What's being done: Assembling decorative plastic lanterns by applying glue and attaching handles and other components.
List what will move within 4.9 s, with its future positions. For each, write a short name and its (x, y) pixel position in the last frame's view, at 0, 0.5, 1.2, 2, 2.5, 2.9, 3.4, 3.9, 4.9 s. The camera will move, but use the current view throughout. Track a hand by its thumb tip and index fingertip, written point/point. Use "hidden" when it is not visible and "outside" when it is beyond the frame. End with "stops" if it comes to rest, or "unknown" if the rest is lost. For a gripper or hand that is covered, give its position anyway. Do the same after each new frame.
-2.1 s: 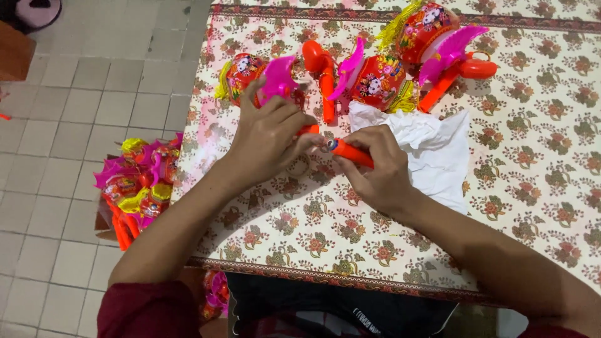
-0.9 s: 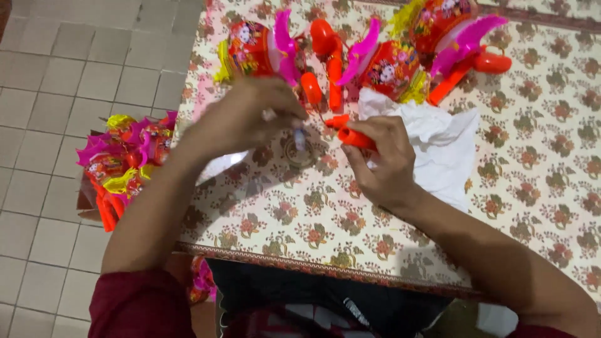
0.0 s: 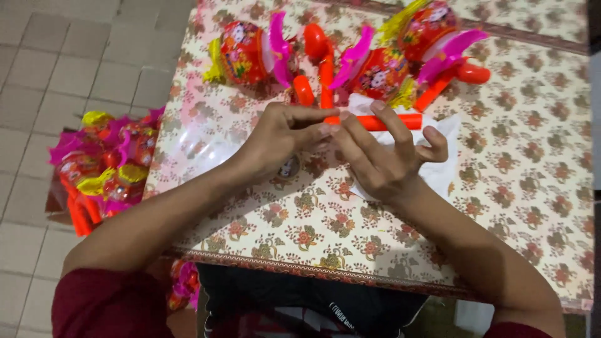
orange handle tube: (380, 122) (362, 117) (363, 129) (382, 133) (365, 140) (347, 139) (342, 142) (350, 143) (354, 142)
small orange handle cap: (332, 120) (332, 120) (332, 120) (335, 127) (331, 126) (325, 131) (324, 133) (323, 135) (328, 131)
blue and white battery: hidden (302, 92) (291, 162) (293, 171) stops
left hand: (330, 130)/(340, 115) (293, 83)/(304, 75) (281, 155)/(283, 151) (327, 135)/(331, 118) (334, 137)/(348, 118) (324, 138)/(330, 129) (328, 144)/(332, 130) (328, 144)/(336, 129) (330, 138)/(338, 123)
right hand: (336, 129)/(338, 129) (354, 120)/(358, 111) (349, 127)/(356, 115) (378, 131)/(386, 117) (355, 143)/(359, 130) (339, 145)/(336, 140) (338, 149)/(338, 134) (337, 149)/(346, 133) (345, 138)/(344, 128)

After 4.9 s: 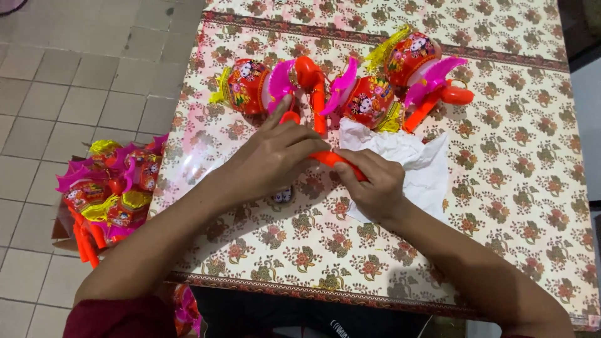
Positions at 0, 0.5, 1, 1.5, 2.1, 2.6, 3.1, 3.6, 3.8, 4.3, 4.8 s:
red lantern with pink roof and yellow tassel: (252, 86) (252, 86) (252, 86) (252, 86) (252, 86) (252, 86) (252, 86) (259, 98) (259, 90) (231, 82) (257, 118)
orange handle tube: (344, 165) (335, 159) (335, 161) (342, 166) (346, 157) (342, 159) (339, 172) (329, 173) (322, 177) (317, 175) (338, 124)
small orange handle cap: (319, 156) (314, 152) (316, 150) (320, 158) (311, 140) (314, 148) (306, 155) (299, 161) (294, 167) (295, 145) (350, 98)
white wiping cloth: (408, 167) (408, 167) (408, 167) (408, 167) (408, 167) (408, 167) (408, 167) (408, 167) (408, 167) (408, 167) (392, 168)
left hand: (322, 162)/(328, 148) (323, 161)/(329, 146) (318, 160)/(326, 146) (324, 167)/(333, 154) (315, 146)/(322, 139) (320, 153)/(322, 144) (317, 174)/(329, 162) (276, 122)/(290, 80) (264, 121)/(276, 63) (251, 113)/(234, 61) (254, 90)/(265, 91)
right hand: (335, 162)/(333, 152) (332, 164)/(335, 153) (331, 164)/(335, 154) (336, 167)/(335, 155) (351, 165)/(351, 142) (339, 167)/(346, 146) (329, 182)/(335, 164) (328, 181)/(329, 162) (319, 184)/(324, 170) (315, 183)/(317, 172) (371, 200)/(376, 156)

